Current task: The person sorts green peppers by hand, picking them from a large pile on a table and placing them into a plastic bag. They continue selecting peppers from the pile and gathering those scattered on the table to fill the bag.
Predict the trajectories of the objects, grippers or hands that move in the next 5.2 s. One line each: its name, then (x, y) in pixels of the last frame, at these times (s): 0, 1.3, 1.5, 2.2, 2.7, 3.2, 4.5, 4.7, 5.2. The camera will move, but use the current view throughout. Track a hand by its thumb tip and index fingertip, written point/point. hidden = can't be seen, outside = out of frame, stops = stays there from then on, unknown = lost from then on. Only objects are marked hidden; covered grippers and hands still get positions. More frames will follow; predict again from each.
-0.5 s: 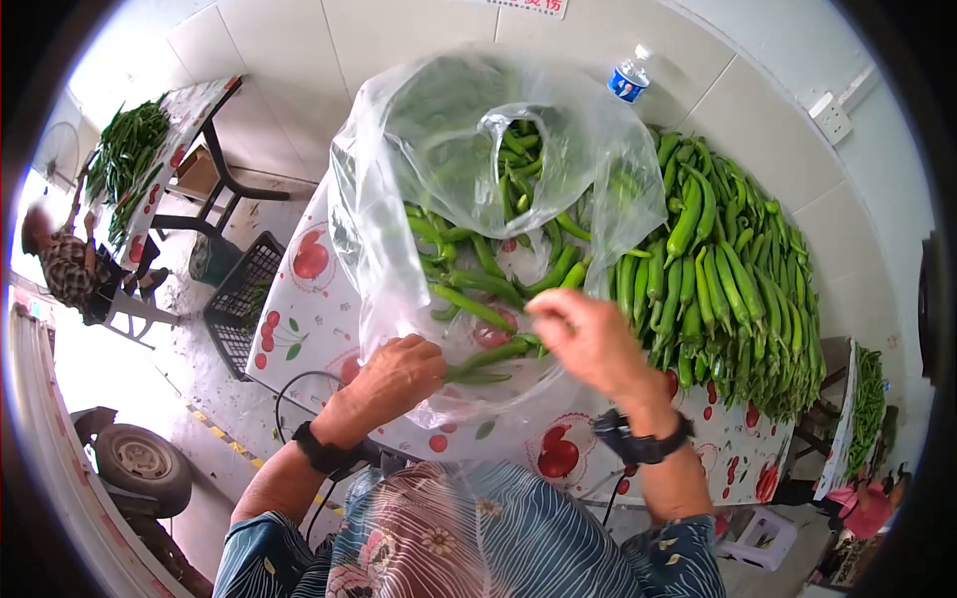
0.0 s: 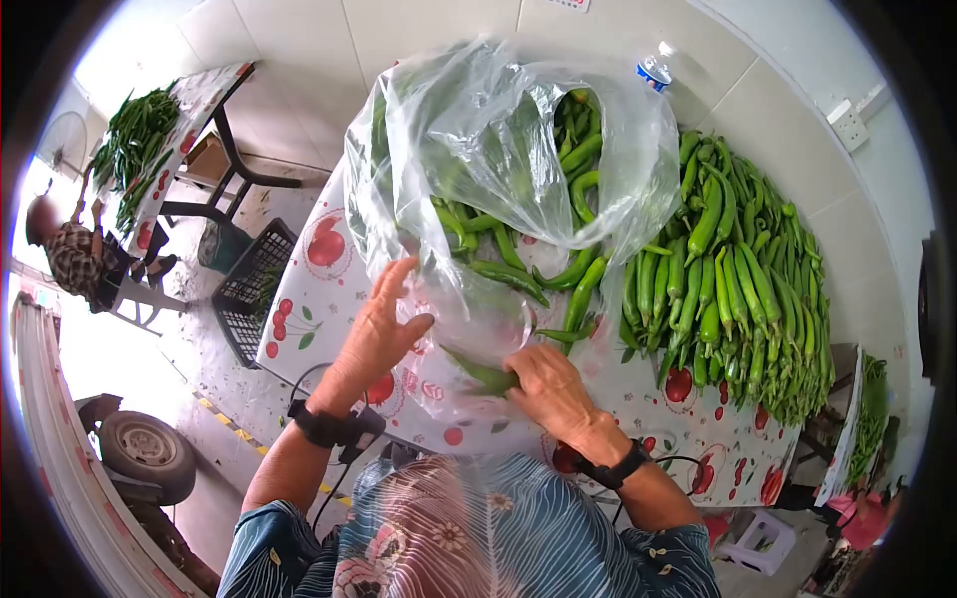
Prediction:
clear plastic bag: (501, 209) (515, 184) (515, 184) (499, 182) (492, 178) (485, 192) (487, 193) (483, 191) (470, 178)
green pepper: (484, 374) (818, 225) (803, 218) hidden hidden hidden hidden hidden hidden
left hand: (420, 320)/(409, 259) (379, 318)/(391, 275) (381, 316)/(394, 274) (389, 284)/(387, 260) (388, 299)/(387, 281) (317, 278)/(330, 271) (325, 275)/(333, 275) (331, 285)/(335, 275) (340, 288)/(341, 280)
right hand: (516, 390)/(510, 366) (809, 209)/(805, 207) (809, 198)/(814, 193) (420, 335)/(402, 284) (382, 301)/(360, 274) (430, 260)/(411, 212) (432, 243)/(428, 243) (421, 238)/(417, 234) (363, 225)/(354, 212)

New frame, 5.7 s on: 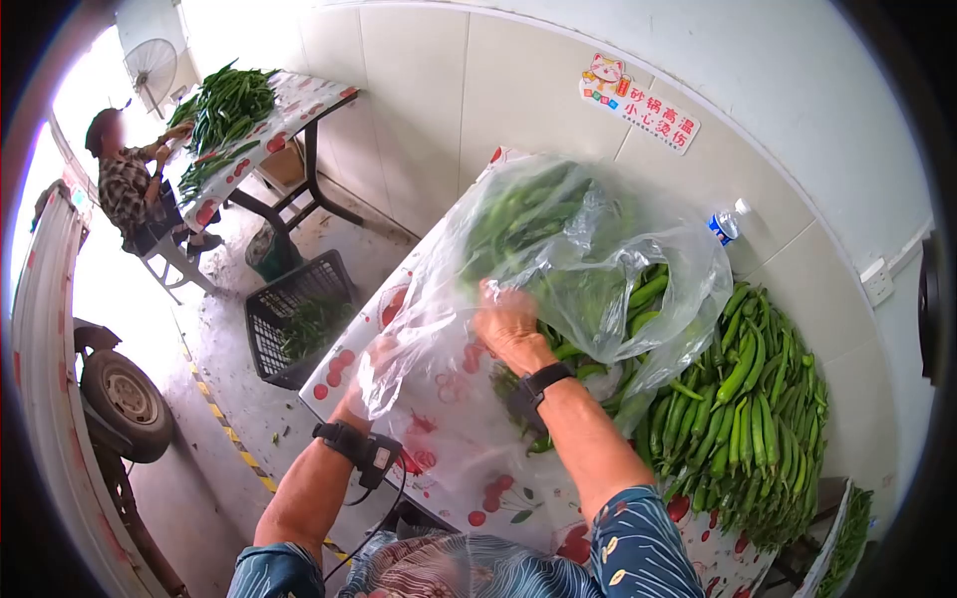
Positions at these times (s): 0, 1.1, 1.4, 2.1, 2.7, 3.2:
handful of green peppers: (490, 292) (847, 388) (815, 353) (784, 325) hidden hidden
left hand: (401, 351)/(407, 351) (383, 363)/(389, 339) (369, 359)/(374, 338) (383, 345)/(393, 343) (399, 361)/(407, 345) (367, 336)/(348, 298)
right hand: (481, 307)/(482, 291) (853, 380)/(850, 371) (820, 341)/(818, 344) (784, 321)/(788, 309) (678, 345)/(661, 319) (457, 435)/(455, 388)

